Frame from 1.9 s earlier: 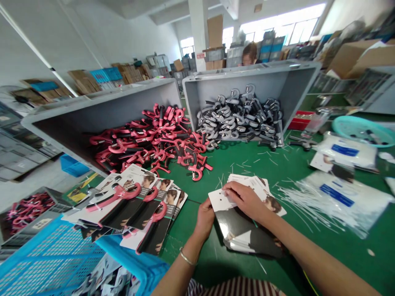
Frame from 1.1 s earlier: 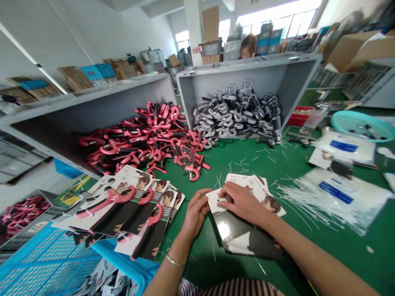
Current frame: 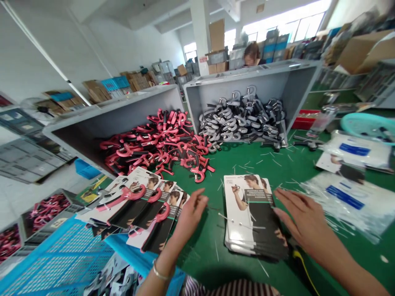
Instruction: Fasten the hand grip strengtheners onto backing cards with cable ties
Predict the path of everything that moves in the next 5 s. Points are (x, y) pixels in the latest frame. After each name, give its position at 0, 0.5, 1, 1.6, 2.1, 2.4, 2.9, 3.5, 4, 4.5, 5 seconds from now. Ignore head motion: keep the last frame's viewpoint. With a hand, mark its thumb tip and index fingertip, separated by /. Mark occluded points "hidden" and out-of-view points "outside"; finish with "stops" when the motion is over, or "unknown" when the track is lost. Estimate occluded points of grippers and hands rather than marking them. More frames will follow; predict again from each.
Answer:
pink and black hand grip: hidden hidden (192, 156) (251, 210) (248, 206) (247, 206) (247, 206) (248, 206) (249, 203) (249, 212) (247, 212)
white cable tie: (227, 219) (227, 219) (227, 219) (235, 209) (242, 201) (246, 195) (248, 195) (252, 195) (255, 208) (259, 222) (259, 222)
white cable tie: (253, 228) (253, 228) (253, 228) (253, 228) (253, 228) (253, 228) (253, 228) (253, 228) (253, 228) (248, 227) (244, 226)
left hand: (205, 197)/(205, 189) (200, 170)/(203, 170) (188, 162)/(190, 161) (240, 194)/(237, 198) (249, 196)/(252, 198) (248, 196)/(252, 197) (248, 199)/(251, 199) (249, 200)/(253, 203) (261, 236)/(264, 238) (239, 237)/(234, 227) (232, 228)/(239, 221)
right hand: (272, 211)/(268, 193) (269, 211)/(258, 204) (304, 211)/(291, 202) (269, 213)/(266, 208) (250, 208)/(248, 210) (251, 202)/(249, 206) (251, 204)/(248, 208) (251, 201)/(250, 207) (253, 202)/(248, 189) (257, 240)/(252, 236) (245, 233)/(242, 235)

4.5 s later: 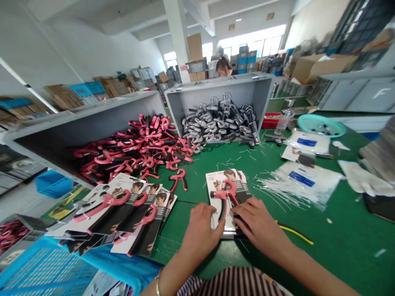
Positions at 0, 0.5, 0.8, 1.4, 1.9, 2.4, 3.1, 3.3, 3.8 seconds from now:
printed backing card: (226, 201) (224, 202) (224, 201) (225, 199) (224, 199) (227, 199) (218, 200) (227, 200) (232, 188)
pink and black hand grip: (228, 198) (226, 197) (227, 195) (228, 195) (227, 194) (227, 193) (219, 197) (230, 200) (235, 194)
yellow and black cutting pliers: (288, 231) (288, 231) (288, 231) (288, 231) (288, 231) (288, 231) (290, 232) (295, 222) (267, 224)
left hand: (221, 221)/(216, 214) (214, 213)/(220, 206) (220, 212)/(223, 210) (224, 215)/(226, 218) (221, 214)/(221, 219) (220, 216)/(221, 210) (210, 197)/(211, 193) (218, 205)/(215, 197) (222, 207)/(215, 191)
right hand: (235, 219)/(231, 218) (225, 215)/(223, 217) (226, 210)/(227, 213) (228, 214)/(231, 216) (225, 215)/(227, 215) (229, 212)/(230, 217) (295, 236)/(284, 232) (298, 236)/(283, 231) (278, 242)/(261, 231)

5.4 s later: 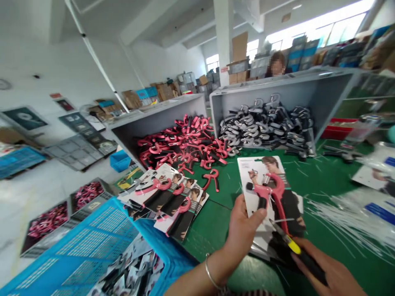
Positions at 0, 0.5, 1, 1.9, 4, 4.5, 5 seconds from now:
printed backing card: (267, 204) (132, 176) (143, 180) stops
pink and black hand grip: (269, 197) (132, 173) (141, 179) stops
yellow and black cutting pliers: (295, 247) (314, 262) (332, 277) stops
printed backing card: (296, 226) (296, 226) (296, 226) (250, 198) (241, 195) (254, 191) (293, 197)
white cable tie: hidden hidden hidden (306, 177) (247, 197) hidden hidden
left hand: (263, 208)/(254, 194) (122, 170)/(120, 174) unknown

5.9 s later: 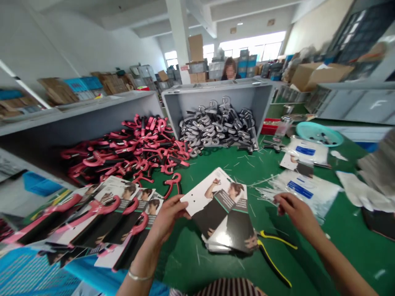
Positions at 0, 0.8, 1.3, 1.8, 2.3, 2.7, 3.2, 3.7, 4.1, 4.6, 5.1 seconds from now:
printed backing card: (211, 203) (211, 215) (214, 216) (215, 217) (215, 218) (214, 217) (215, 205) (225, 209) stops
pink and black hand grip: (173, 183) (173, 183) (173, 183) (173, 183) (173, 183) (173, 183) (173, 183) (174, 182) (212, 187) (226, 206) (227, 206)
white cable tie: (223, 207) (220, 221) (223, 222) (224, 224) hidden hidden hidden (231, 226) (231, 226) (231, 226) hidden
white cable tie: (276, 207) (200, 193) (198, 196) (199, 198) (198, 201) (197, 203) (195, 204) (208, 216) (208, 216) (208, 216) (218, 207)
left hand: (190, 203)/(192, 200) (194, 202)/(195, 198) (202, 209)/(198, 203) (194, 219)/(196, 218) (200, 210)/(200, 201) (193, 206)/(195, 201) (198, 204)/(198, 203) (175, 185)/(173, 186) (208, 192)/(201, 196) (216, 189)/(215, 196) (226, 198)/(230, 200)
right hand: (277, 198)/(276, 202) (204, 192)/(204, 193) (202, 196)/(201, 198) (204, 197)/(203, 198) (204, 197)/(201, 198) (202, 207)/(202, 206) (235, 186)/(230, 183) (230, 211)/(226, 211) (237, 196)/(239, 197) (241, 207)/(241, 208) (229, 203)/(228, 207)

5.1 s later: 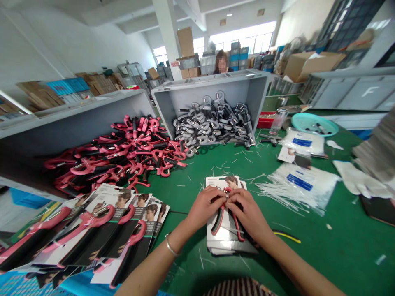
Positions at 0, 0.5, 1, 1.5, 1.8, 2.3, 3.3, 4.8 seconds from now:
printed backing card: (226, 212) (226, 212) (226, 212) (222, 211) (225, 220) (224, 224) (224, 227) (227, 216)
pink and black hand grip: (227, 207) (227, 207) (226, 207) (228, 206) (225, 218) (225, 220) (226, 220) (228, 210)
white cable tie: hidden hidden hidden hidden (240, 241) (229, 241) (224, 242) (224, 231)
white cable tie: (217, 210) (226, 201) (224, 200) (227, 207) (229, 211) (232, 220) stops
left hand: (226, 199)/(230, 200) (224, 200)/(228, 200) (224, 203)/(228, 203) (234, 226)/(237, 229) (232, 253)/(227, 241) (211, 246)/(217, 240) (222, 242)/(223, 243) (218, 237)/(217, 232)
right hand: (229, 204)/(229, 208) (227, 208)/(226, 213) (227, 208)/(227, 213) (229, 201)/(223, 192) (234, 205)/(228, 203) (236, 243)/(232, 245) (229, 241)/(232, 244) (236, 229)/(235, 233)

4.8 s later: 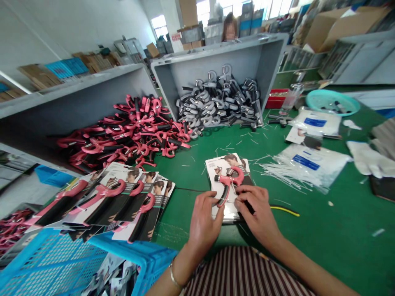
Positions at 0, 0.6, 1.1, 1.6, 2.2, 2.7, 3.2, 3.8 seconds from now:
yellow and black cutting pliers: (281, 211) (269, 215) (284, 217) (250, 195) (250, 191) (249, 214) (237, 199) (232, 198)
printed backing card: (230, 187) (233, 187) (217, 183) (220, 184) (221, 184) (225, 186) (205, 164) (204, 160)
pink and black hand grip: (231, 183) (232, 179) (219, 182) (223, 184) (224, 184) (229, 188) (210, 163) (213, 161)
left hand: (220, 206)/(219, 203) (224, 188)/(221, 181) (206, 184)/(205, 178) (212, 189)/(208, 180) (215, 187)/(211, 180) (216, 186)/(214, 181) (206, 179)/(200, 171) (210, 182)/(203, 173)
right hand: (238, 200)/(236, 203) (277, 227)/(273, 209) (286, 229)/(270, 219) (257, 198)/(245, 176) (254, 197)/(247, 188) (264, 216)/(250, 211) (237, 209)/(235, 196) (235, 203)/(232, 194)

